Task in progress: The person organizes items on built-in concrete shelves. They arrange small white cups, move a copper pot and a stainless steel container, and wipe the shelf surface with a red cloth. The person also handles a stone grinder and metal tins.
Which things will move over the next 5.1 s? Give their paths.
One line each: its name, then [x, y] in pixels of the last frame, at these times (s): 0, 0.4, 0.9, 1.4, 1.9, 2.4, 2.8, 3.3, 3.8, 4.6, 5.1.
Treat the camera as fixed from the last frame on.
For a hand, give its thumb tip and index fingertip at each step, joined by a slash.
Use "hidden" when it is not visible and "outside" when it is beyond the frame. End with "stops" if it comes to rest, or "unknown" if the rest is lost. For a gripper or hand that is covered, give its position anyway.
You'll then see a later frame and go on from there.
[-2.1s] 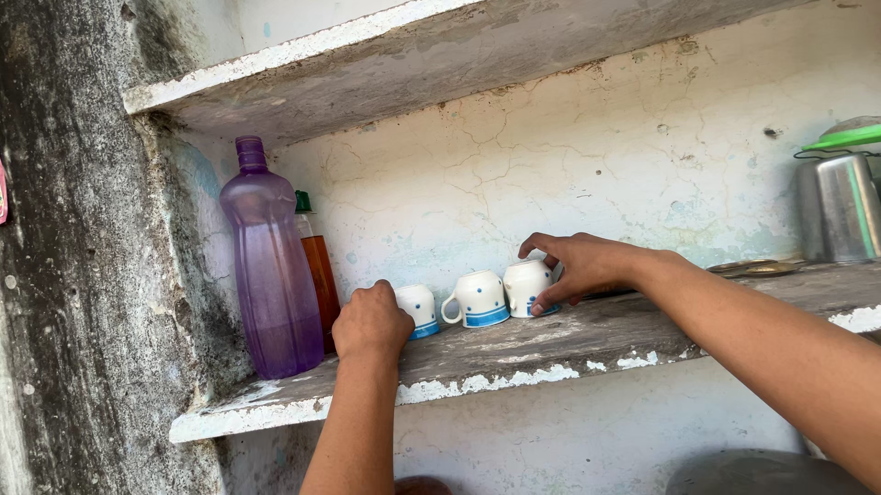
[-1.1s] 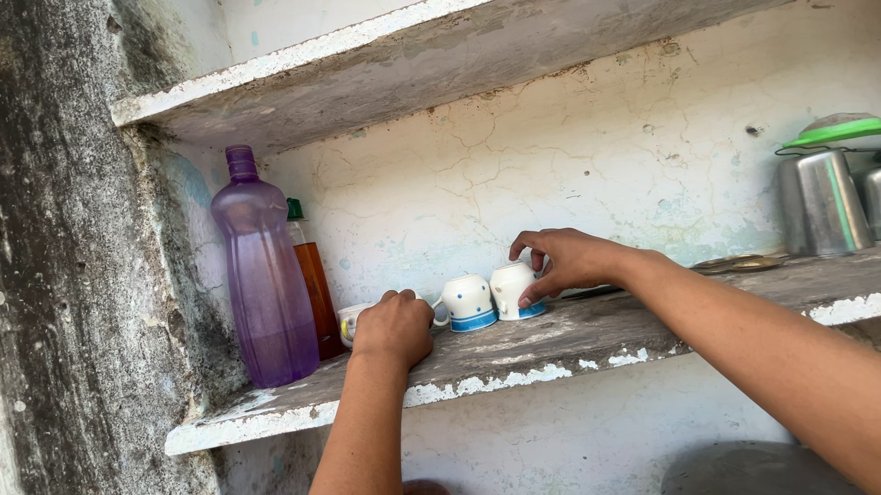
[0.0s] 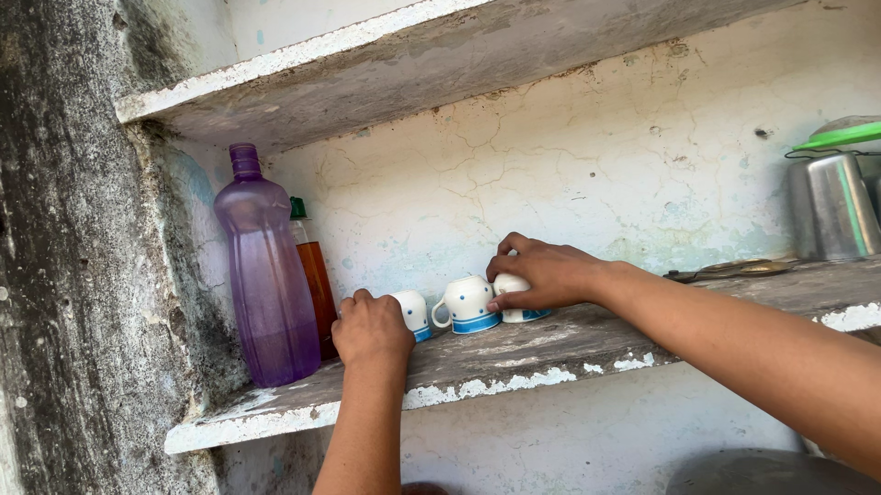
left hand: [395, 335]/[386, 323] [402, 337]/[394, 325] [439, 319]/[451, 318] [438, 327]/[453, 329] [380, 299]/[383, 287] [380, 336]/[381, 302] [365, 317]/[344, 291] [371, 324]/[340, 301] [368, 302]/[361, 284] [419, 341]/[440, 320] [419, 338]/[440, 325]
right hand: [494, 311]/[495, 283] [490, 305]/[493, 291] [498, 246]/[510, 251] [513, 313]/[526, 275] [496, 258]/[513, 249] [498, 292]/[511, 267] [503, 293]/[515, 268] [505, 294]/[516, 272] [498, 274]/[529, 267] [500, 283]/[513, 262] [497, 277]/[514, 262]

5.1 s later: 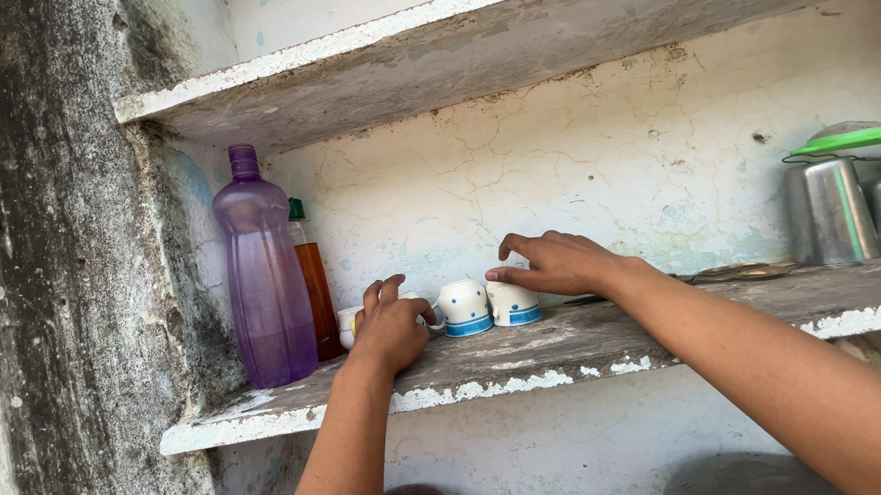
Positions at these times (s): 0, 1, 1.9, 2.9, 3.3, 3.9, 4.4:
left hand: [413, 337]/[434, 324] [409, 326]/[434, 311] [408, 332]/[436, 312] [389, 321]/[395, 295] [396, 324]/[404, 300] [408, 326]/[414, 298] [401, 317]/[404, 288]
right hand: [492, 276]/[509, 262] [504, 281]/[510, 269] [508, 276]/[510, 271] [522, 260]/[530, 264] [526, 269]/[532, 271] [507, 280]/[502, 253] [508, 295]/[505, 274]

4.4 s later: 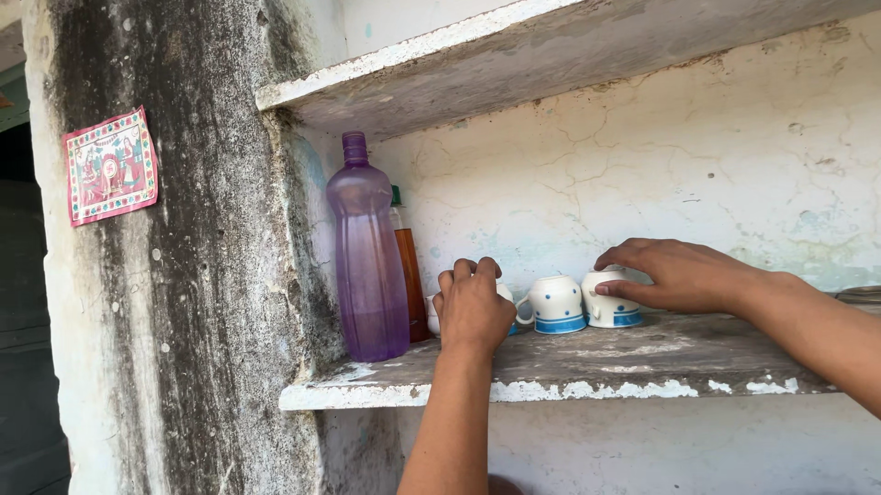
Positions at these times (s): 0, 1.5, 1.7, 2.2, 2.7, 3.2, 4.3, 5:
left hand: [488, 302]/[492, 275] [514, 308]/[511, 285] [515, 306]/[511, 284] [511, 308]/[512, 290] [512, 308]/[514, 291] [504, 302]/[509, 294] [496, 299]/[507, 296] [485, 298]/[489, 296]
right hand: [603, 289]/[598, 269] [605, 282]/[589, 259] [602, 291]/[583, 256] [597, 296]/[579, 246] [597, 297]/[583, 261] [593, 292]/[582, 268] [587, 285]/[584, 266] [590, 275]/[595, 258]

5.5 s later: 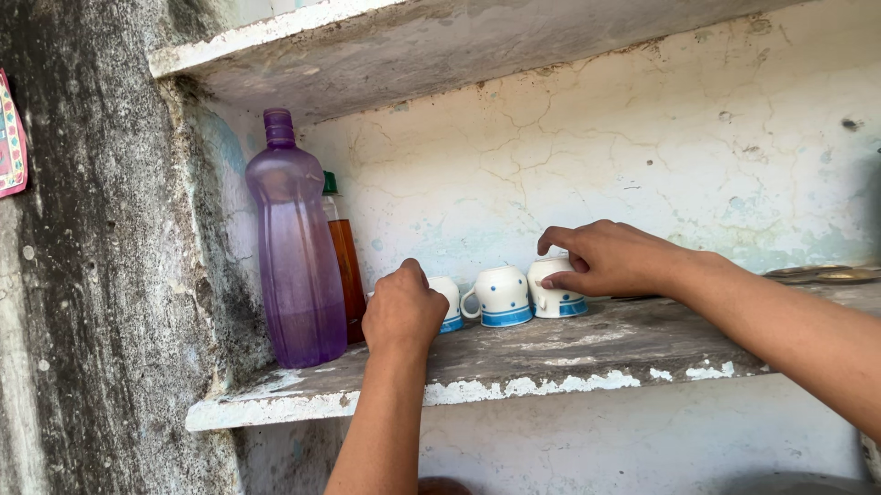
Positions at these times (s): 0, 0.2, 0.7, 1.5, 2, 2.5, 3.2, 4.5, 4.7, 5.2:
white cup with blue dots and band: [443, 305] [441, 303] hidden hidden hidden hidden [421, 295] [418, 298] [418, 298] [428, 292]
left hand: [420, 298]/[420, 289] [422, 297]/[419, 278] [453, 316]/[478, 313] [452, 304]/[463, 283] [460, 306]/[480, 302] [448, 304]/[475, 294] [458, 309]/[484, 282] [468, 327]/[502, 322] [456, 323]/[518, 293] [458, 318]/[503, 294]
right hand: [544, 285]/[548, 257] [534, 274]/[546, 247] [531, 272]/[548, 253] [540, 275]/[546, 255] [546, 298]/[541, 261] [537, 266]/[540, 253] [539, 267]/[555, 255] [541, 292]/[531, 260] [539, 293]/[530, 261] [548, 289]/[551, 245]

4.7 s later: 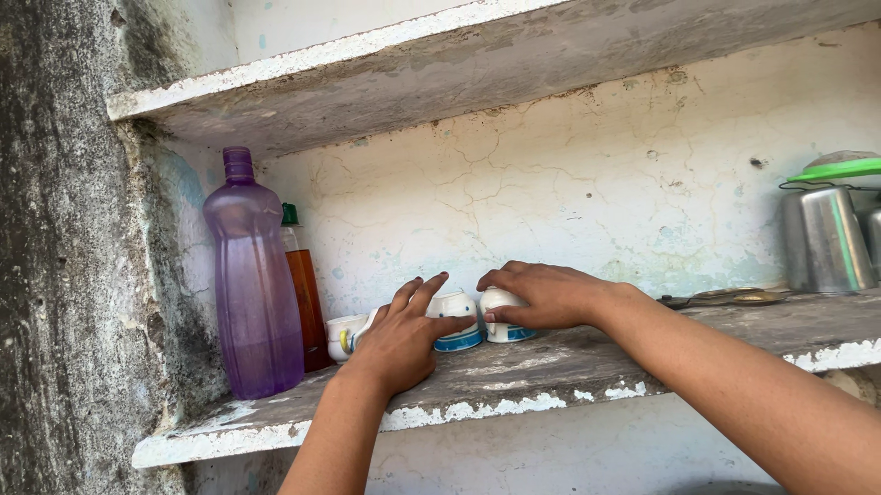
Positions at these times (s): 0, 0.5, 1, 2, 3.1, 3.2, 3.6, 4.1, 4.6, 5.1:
left hand: [413, 350]/[472, 320] [414, 345]/[459, 321] [418, 335]/[445, 335] [415, 336]/[450, 330] stops
right hand: [490, 320]/[484, 289] [498, 316]/[503, 274] [496, 300]/[498, 275] [499, 324]/[493, 286] [494, 321]/[488, 287] [491, 321]/[491, 290] stops

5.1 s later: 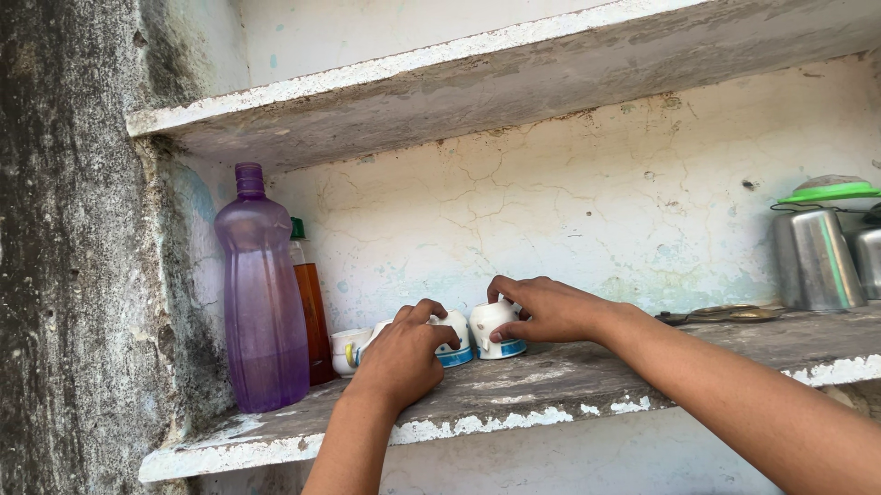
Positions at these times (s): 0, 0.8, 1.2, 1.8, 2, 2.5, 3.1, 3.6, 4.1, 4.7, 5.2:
white cup with blue dots and band: [497, 330] [498, 330] [496, 334] [475, 326] stops
left hand: [419, 360]/[456, 352] [420, 358]/[454, 347] [416, 346]/[448, 336] [678, 364]/[657, 334] [751, 384]/[697, 331] [716, 379]/[699, 327] [720, 387]/[698, 337] [728, 381]/[715, 353] [756, 403]/[737, 349] outside/[815, 408] outside
right hand: [491, 340]/[496, 306] [495, 340]/[500, 308] [488, 341]/[504, 295] [669, 317]/[676, 300] [816, 326]/[808, 302] outside/[877, 302] [871, 352]/[874, 319] outside outside outside outside

